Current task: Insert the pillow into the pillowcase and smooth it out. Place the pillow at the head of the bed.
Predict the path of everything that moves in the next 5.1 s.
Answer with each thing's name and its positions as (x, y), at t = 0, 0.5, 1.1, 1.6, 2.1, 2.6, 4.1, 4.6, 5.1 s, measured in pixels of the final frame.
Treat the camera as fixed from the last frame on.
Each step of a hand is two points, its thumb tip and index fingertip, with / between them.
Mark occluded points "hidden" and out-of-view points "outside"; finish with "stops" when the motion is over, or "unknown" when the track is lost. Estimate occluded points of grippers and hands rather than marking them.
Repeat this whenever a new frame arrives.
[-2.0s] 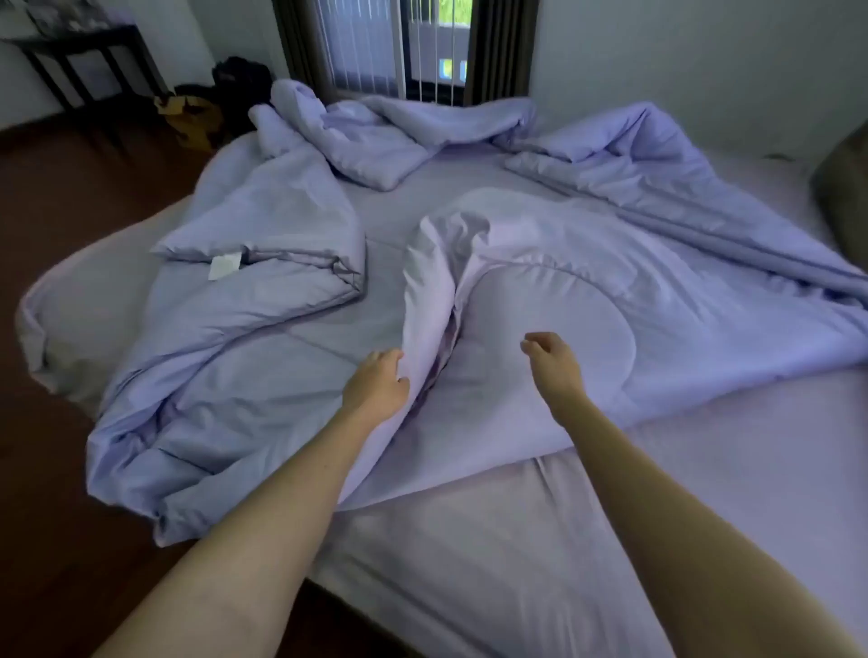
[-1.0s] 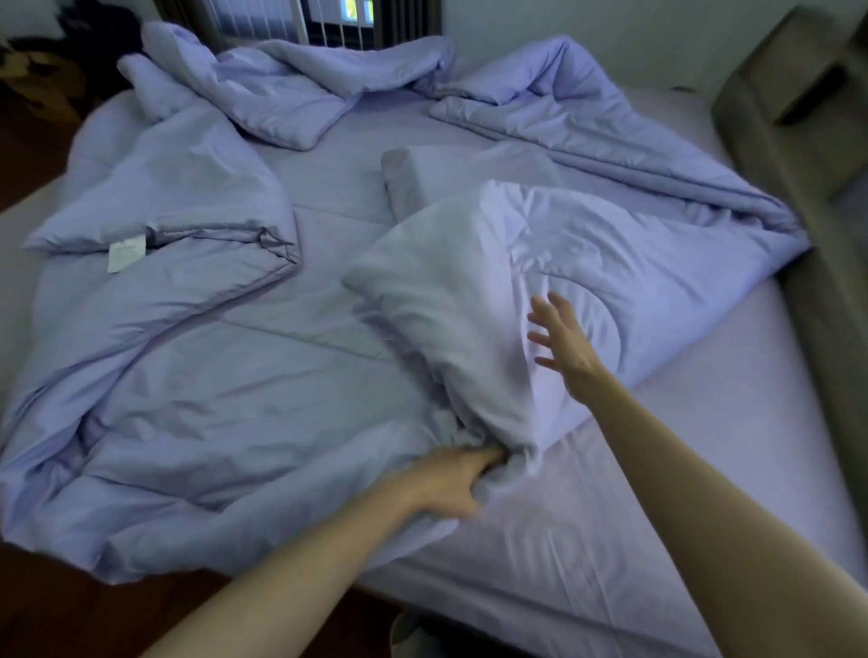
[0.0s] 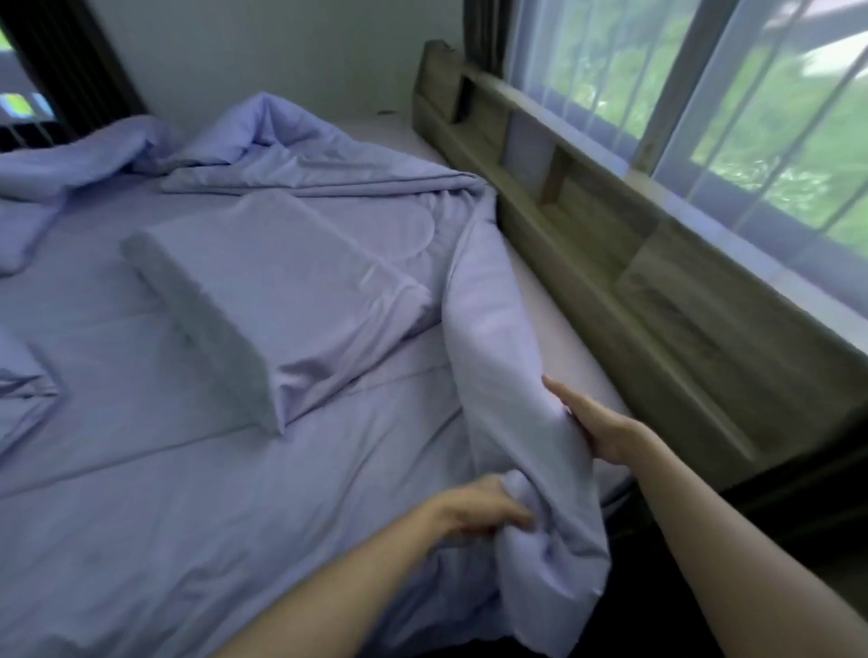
lavender quilt: (203, 393) (337, 414) (448, 378) (454, 376) (398, 409) outside outside outside outside
left hand: (539, 529)/(538, 501) outside/(705, 653) (496, 441)/(479, 405) (496, 443)/(477, 406) (491, 452)/(470, 413) (398, 439)/(392, 424) outside outside outside
right hand: (535, 378)/(528, 413) (641, 474)/(644, 433) (630, 408)/(630, 421) (695, 365)/(688, 348) (632, 416)/(638, 414) (478, 374)/(472, 364) outside outside outside

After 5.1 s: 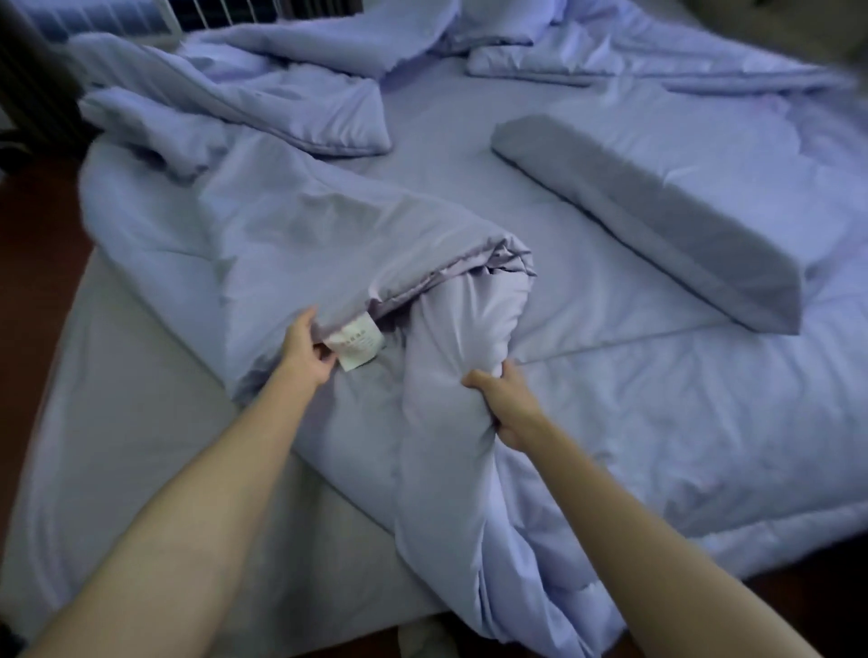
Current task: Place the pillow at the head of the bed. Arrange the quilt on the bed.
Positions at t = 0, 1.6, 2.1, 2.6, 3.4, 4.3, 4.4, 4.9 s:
lavender quilt: (515, 271) hidden (305, 339) (156, 174) stops
right hand: (465, 383)/(472, 360) outside outside/(143, 597) outside outside outside outside outside

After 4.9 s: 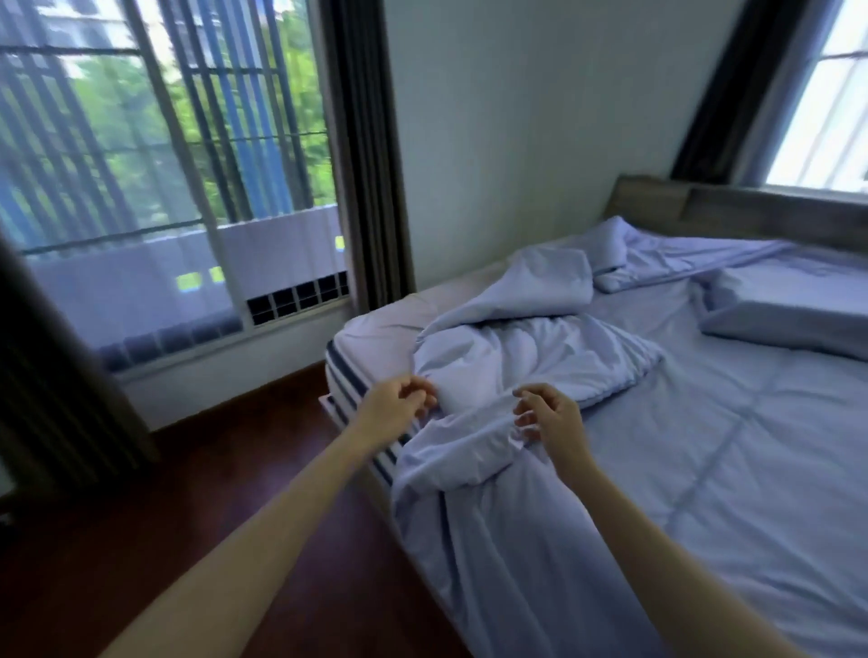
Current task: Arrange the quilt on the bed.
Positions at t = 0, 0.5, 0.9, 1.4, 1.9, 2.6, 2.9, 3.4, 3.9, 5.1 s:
lavender quilt: (705, 421) (705, 421) (655, 415) (614, 385) (552, 374) (466, 332) (561, 303) stops
left hand: (416, 393)/(432, 397) (490, 407)/(499, 412) (521, 403)/(523, 392) (529, 394)/(556, 374) (395, 314)/(402, 312) (308, 344)/(310, 341) (351, 329)/(357, 320) (337, 294)/(347, 297) (299, 216)/(304, 217) (400, 167)/(401, 167)
right hand: (528, 398)/(515, 399) (563, 412)/(556, 413) (508, 444)/(515, 439) (395, 425)/(414, 423) (397, 420)/(420, 419) (387, 366)/(402, 366) (377, 375)/(398, 369) (377, 322)/(389, 324) (323, 218)/(317, 212) (419, 182)/(415, 174)

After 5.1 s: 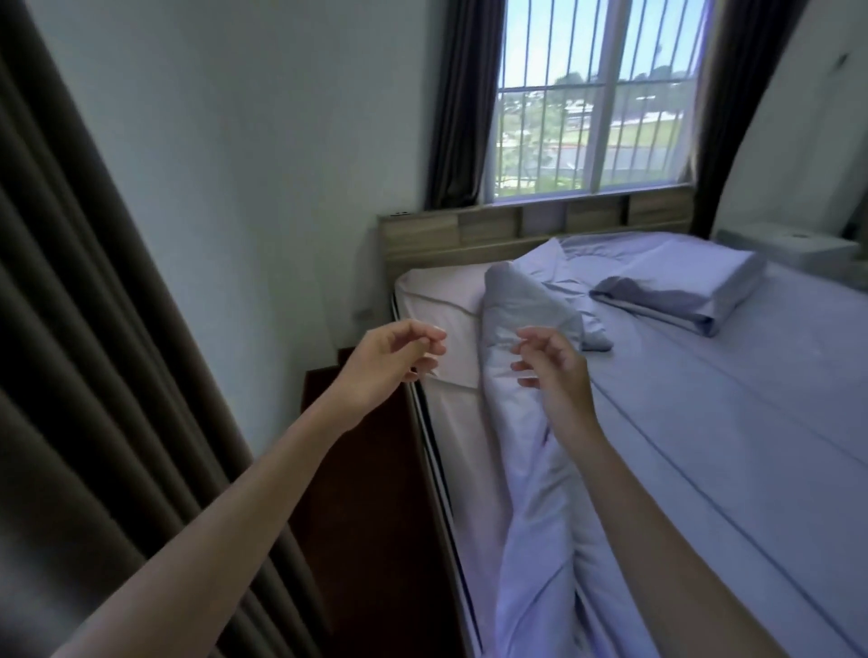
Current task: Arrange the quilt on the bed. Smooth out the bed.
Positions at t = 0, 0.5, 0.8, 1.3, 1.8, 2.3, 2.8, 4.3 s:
lavender quilt: (705, 421) (705, 421) (705, 421) (705, 421) (592, 340) (556, 345) (535, 314) (483, 271)
left hand: (427, 336)/(446, 335) (454, 292)/(465, 291) (470, 284)/(478, 284) (513, 327)/(520, 331) (517, 345)/(535, 343) (446, 337)/(461, 333) (444, 317)/(449, 320) (390, 279)/(389, 279)
right hand: (526, 348)/(521, 335) (528, 307)/(524, 297) (542, 315)/(540, 309) (571, 385)/(590, 393) (439, 399)/(446, 402) (409, 434)/(419, 438) (465, 372)/(473, 376) (435, 314)/(450, 311)

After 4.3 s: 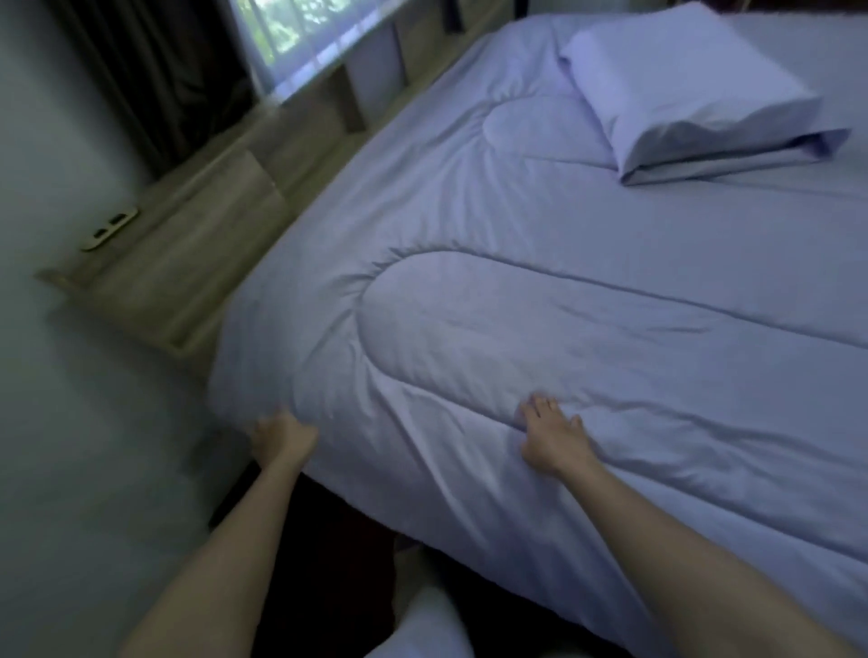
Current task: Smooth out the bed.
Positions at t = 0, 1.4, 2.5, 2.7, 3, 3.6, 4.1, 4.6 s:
lavender quilt: (610, 285) (514, 258) (679, 330) stops
left hand: (309, 423)/(289, 416) (262, 347)/(267, 351) (549, 371)/(571, 372) (649, 400)/(678, 412) (631, 391)/(648, 384) (501, 327)/(499, 301) (370, 368)/(343, 357) (823, 501)/(813, 462)
right hand: (526, 436)/(526, 395) (367, 355)/(387, 331) (609, 457)/(611, 435) (710, 497)/(707, 473) (690, 498)/(694, 474) (598, 420)/(599, 405) (481, 431)/(489, 402) outside

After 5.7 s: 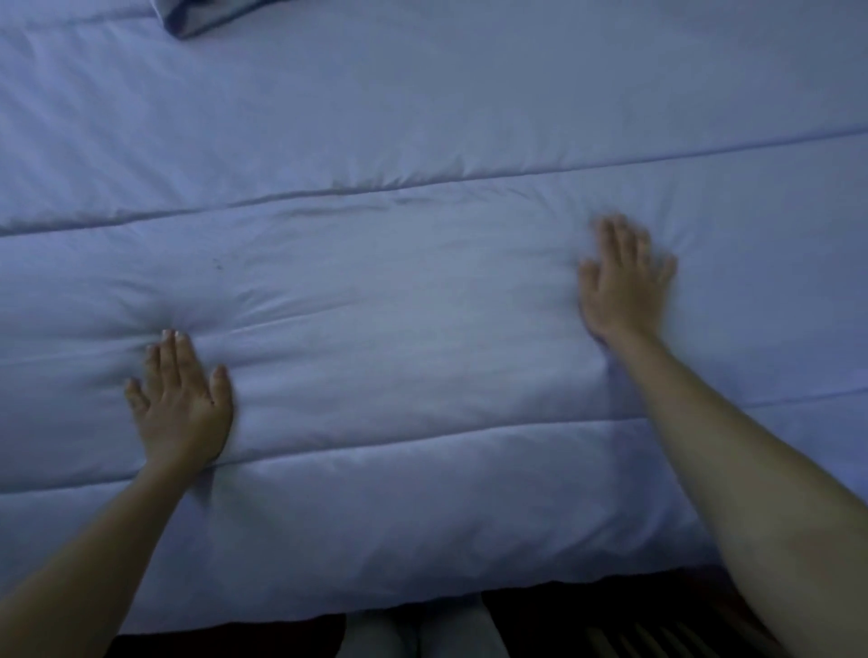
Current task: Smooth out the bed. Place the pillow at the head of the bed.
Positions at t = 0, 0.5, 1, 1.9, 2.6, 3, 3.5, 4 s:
lavender quilt: (420, 204) (420, 204) (420, 204) (420, 204) (726, 197) (828, 78) stops
left hand: (213, 367)/(174, 338) (495, 436)/(491, 385) (558, 405)/(522, 359) (618, 335)/(574, 307) (854, 346)/(814, 294) (858, 395)/(811, 336) outside unknown
right hand: (597, 268)/(619, 235) (615, 440)/(651, 403) (825, 430)/(831, 385) (774, 303)/(749, 266) outside outside outside unknown

